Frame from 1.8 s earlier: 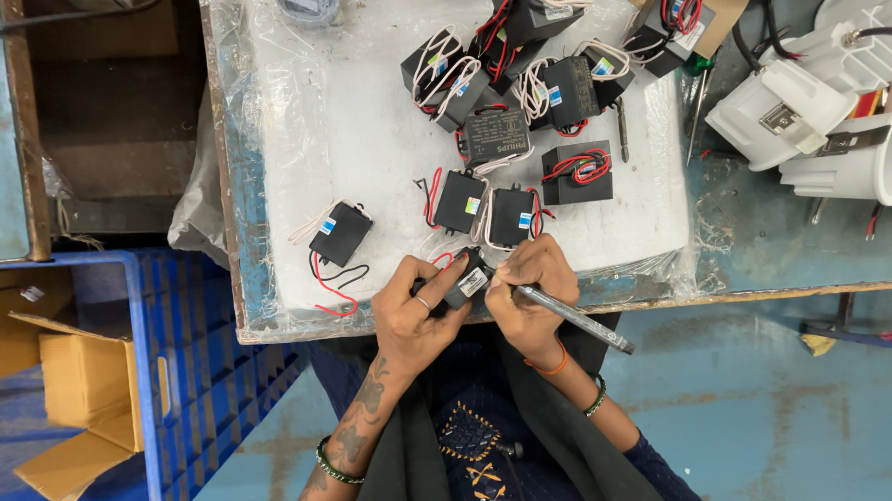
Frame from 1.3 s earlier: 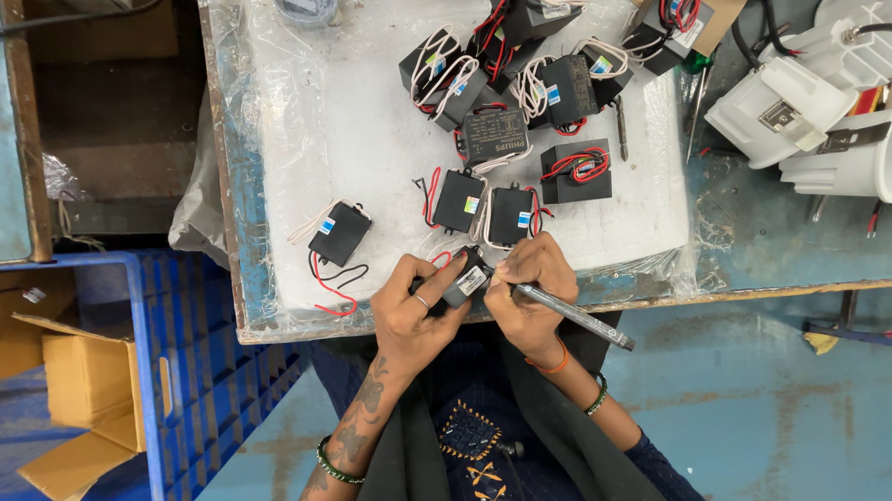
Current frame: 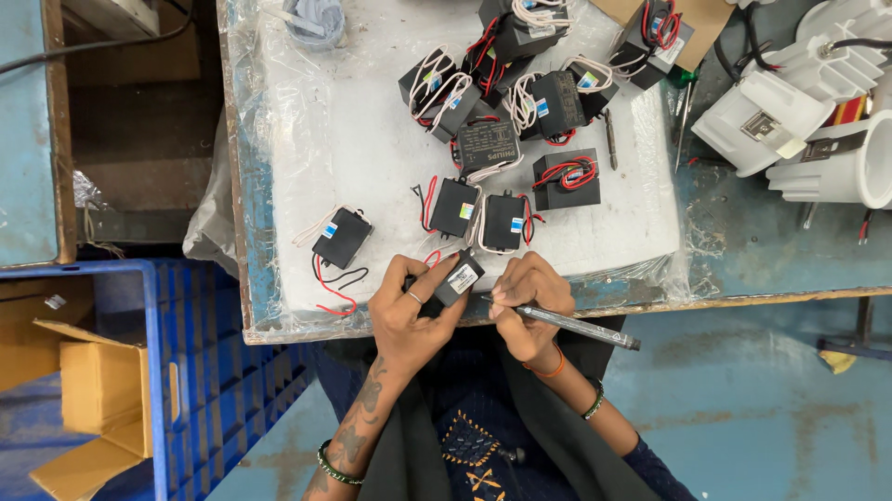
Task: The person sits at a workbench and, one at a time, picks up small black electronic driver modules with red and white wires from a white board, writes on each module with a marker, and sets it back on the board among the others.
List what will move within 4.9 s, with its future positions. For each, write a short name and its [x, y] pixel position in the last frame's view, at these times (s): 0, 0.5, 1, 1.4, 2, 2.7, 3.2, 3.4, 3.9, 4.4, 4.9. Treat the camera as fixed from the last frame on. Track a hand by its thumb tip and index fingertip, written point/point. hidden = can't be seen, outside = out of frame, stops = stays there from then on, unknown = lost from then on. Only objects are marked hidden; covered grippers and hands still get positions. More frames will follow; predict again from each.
grey marker pen: [571, 324] [583, 323] [579, 325] [577, 324] [582, 326] [602, 320] [580, 333] [563, 336] [532, 352] [551, 313] [537, 306]
black driver module with wires: [454, 280] [446, 281] [326, 134] [339, 139] [337, 155] stops
black driver module with wires: [454, 207] [454, 207] [454, 207] [454, 207] [456, 210] [420, 243] [455, 265] [453, 274] [453, 259] [454, 245] [450, 243]
left hand: [461, 291]/[452, 255] [464, 294]/[449, 259] [325, 160]/[316, 115] [358, 164]/[355, 134] [451, 259]/[456, 174] [375, 260]/[447, 250] [421, 269]/[468, 246] [424, 258]/[471, 253] [485, 217]/[454, 229] [422, 274]/[439, 239] [416, 252]/[420, 222]
right hand: [501, 302]/[508, 301] [515, 299]/[519, 301] [512, 300]/[518, 305] [513, 298]/[515, 304] [517, 301]/[521, 305] [537, 284]/[537, 284] [526, 272]/[521, 265] [506, 277]/[498, 266] [480, 298]/[472, 290] [487, 272]/[478, 260] [473, 274]/[465, 264]

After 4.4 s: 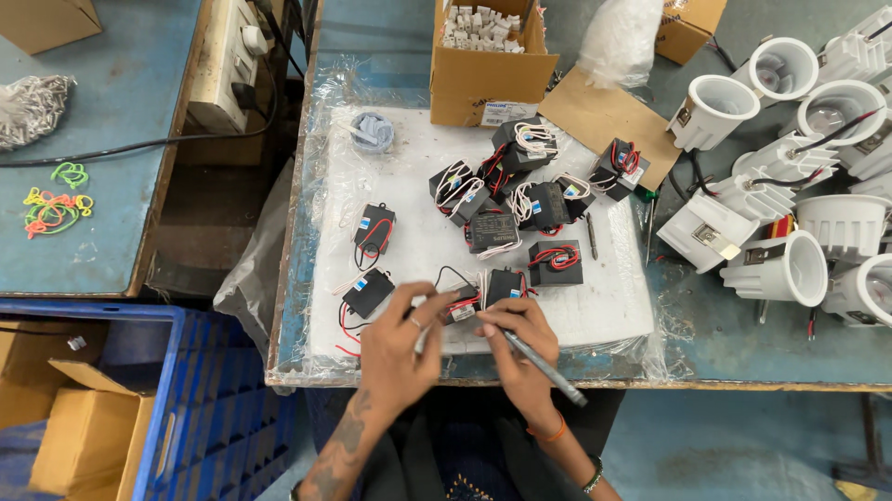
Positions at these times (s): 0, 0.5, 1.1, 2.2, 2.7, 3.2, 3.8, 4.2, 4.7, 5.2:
grey marker pen: [539, 363] [527, 357] [527, 353] [507, 354] [506, 354] [511, 353] stops
right hand: [488, 325]/[481, 314] [476, 327]/[470, 318] [476, 326]/[478, 321] [457, 322]/[468, 323] stops

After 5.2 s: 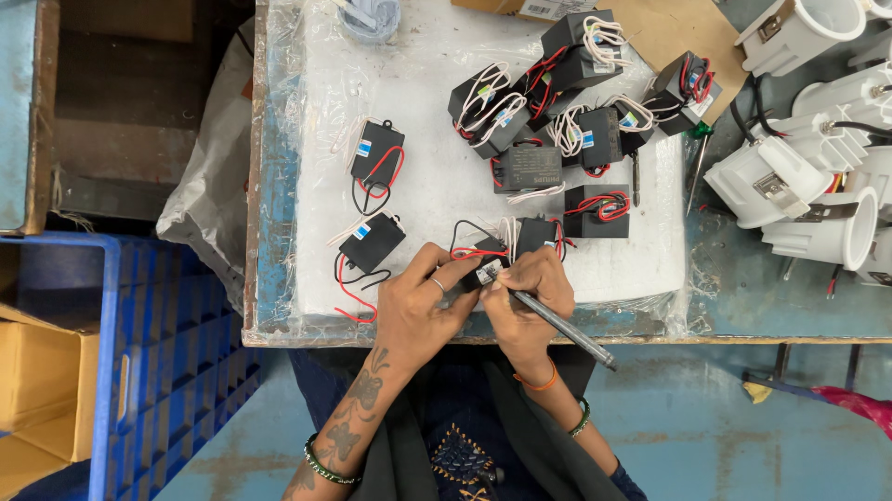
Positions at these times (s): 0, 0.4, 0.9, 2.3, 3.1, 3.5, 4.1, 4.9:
grey marker pen: [560, 324] [564, 323] [565, 323] [650, 364] [669, 352] [661, 351] [612, 362] [602, 355]
black driver module with wires: [482, 264] [482, 265] [481, 264] [440, 215] stops
black driver module with wires: [537, 235] [537, 235] [537, 235] [537, 235] [503, 256] [481, 268] [490, 277] [501, 278]
left hand: [476, 289]/[475, 260] [474, 290]/[474, 260] [476, 289]/[474, 260] [493, 267]/[482, 237] [534, 291]/[528, 248] [472, 264]/[530, 278] [494, 277]/[500, 307] [495, 283]/[482, 258]
right hand: [491, 277]/[508, 282] [500, 278]/[511, 283] [500, 279]/[511, 284] [597, 311]/[603, 320] [618, 301]/[625, 310] [610, 303]/[615, 311] [590, 296]/[589, 262] [553, 293]/[558, 280]

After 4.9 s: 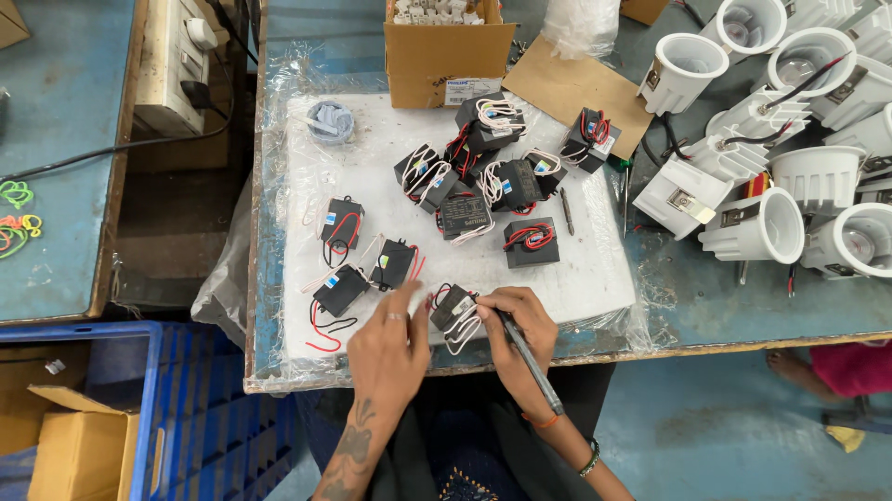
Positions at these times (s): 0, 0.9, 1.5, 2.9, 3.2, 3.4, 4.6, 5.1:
grey marker pen: [530, 359] [558, 364] [521, 334] [513, 346] stops
left hand: [428, 306]/[416, 287] [462, 321]/[446, 292] [453, 317]/[437, 284] [453, 321]/[440, 287] stops
right hand: [481, 310]/[483, 299] [534, 310]/[500, 303] [468, 304]/[469, 301] [458, 311]/[469, 313] stops

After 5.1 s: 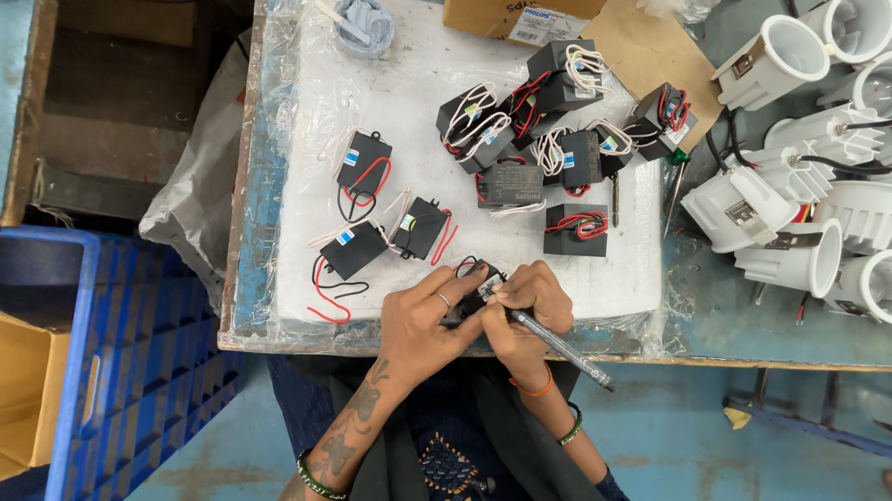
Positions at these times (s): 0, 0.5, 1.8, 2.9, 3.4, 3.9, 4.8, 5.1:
grey marker pen: [557, 345] [559, 344] [564, 340] [565, 339] [564, 335] [566, 335] [632, 364] [636, 360]
right hand: [496, 295]/[512, 301] [497, 293]/[514, 301] [499, 289]/[518, 299] [501, 289]/[519, 300] [497, 286]/[517, 298] [498, 290]/[518, 300] [585, 309]/[597, 322] [583, 311]/[596, 320]

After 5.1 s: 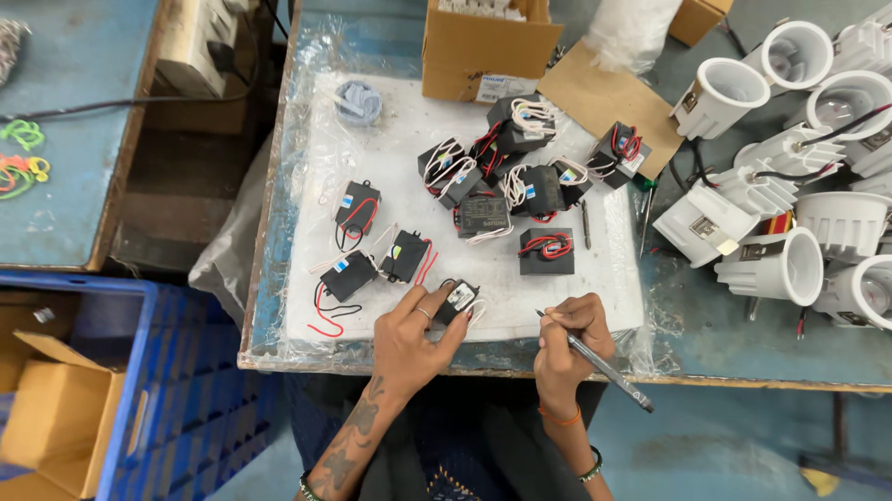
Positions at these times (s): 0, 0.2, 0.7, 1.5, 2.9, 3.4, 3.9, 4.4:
grey marker pen: [599, 363] [604, 365] [606, 366] [604, 359] [585, 337] [627, 338] [659, 341] [583, 361]
black driver module with wires: [454, 302] [458, 297] [393, 160] [389, 179] stops
black driver module with wires: [482, 214] [482, 214] [482, 214] [481, 218] [470, 306] [452, 325] [464, 350] [457, 305]
black driver module with wires: hidden hidden hidden [506, 236] [508, 306] [547, 298] [565, 309] [504, 309]
left hand: [466, 315]/[453, 283] [469, 312]/[457, 278] [403, 178]/[399, 163] [498, 247]/[490, 205] [473, 309]/[479, 282] [426, 307]/[464, 294] [472, 370]/[481, 337] [462, 324]/[456, 275]
right hand: [550, 321]/[558, 327] [553, 320]/[564, 329] [560, 321]/[568, 331] [560, 319]/[564, 329] [523, 302]/[506, 291] [574, 293]/[550, 300] [598, 305]/[565, 304] [504, 325]/[516, 305]

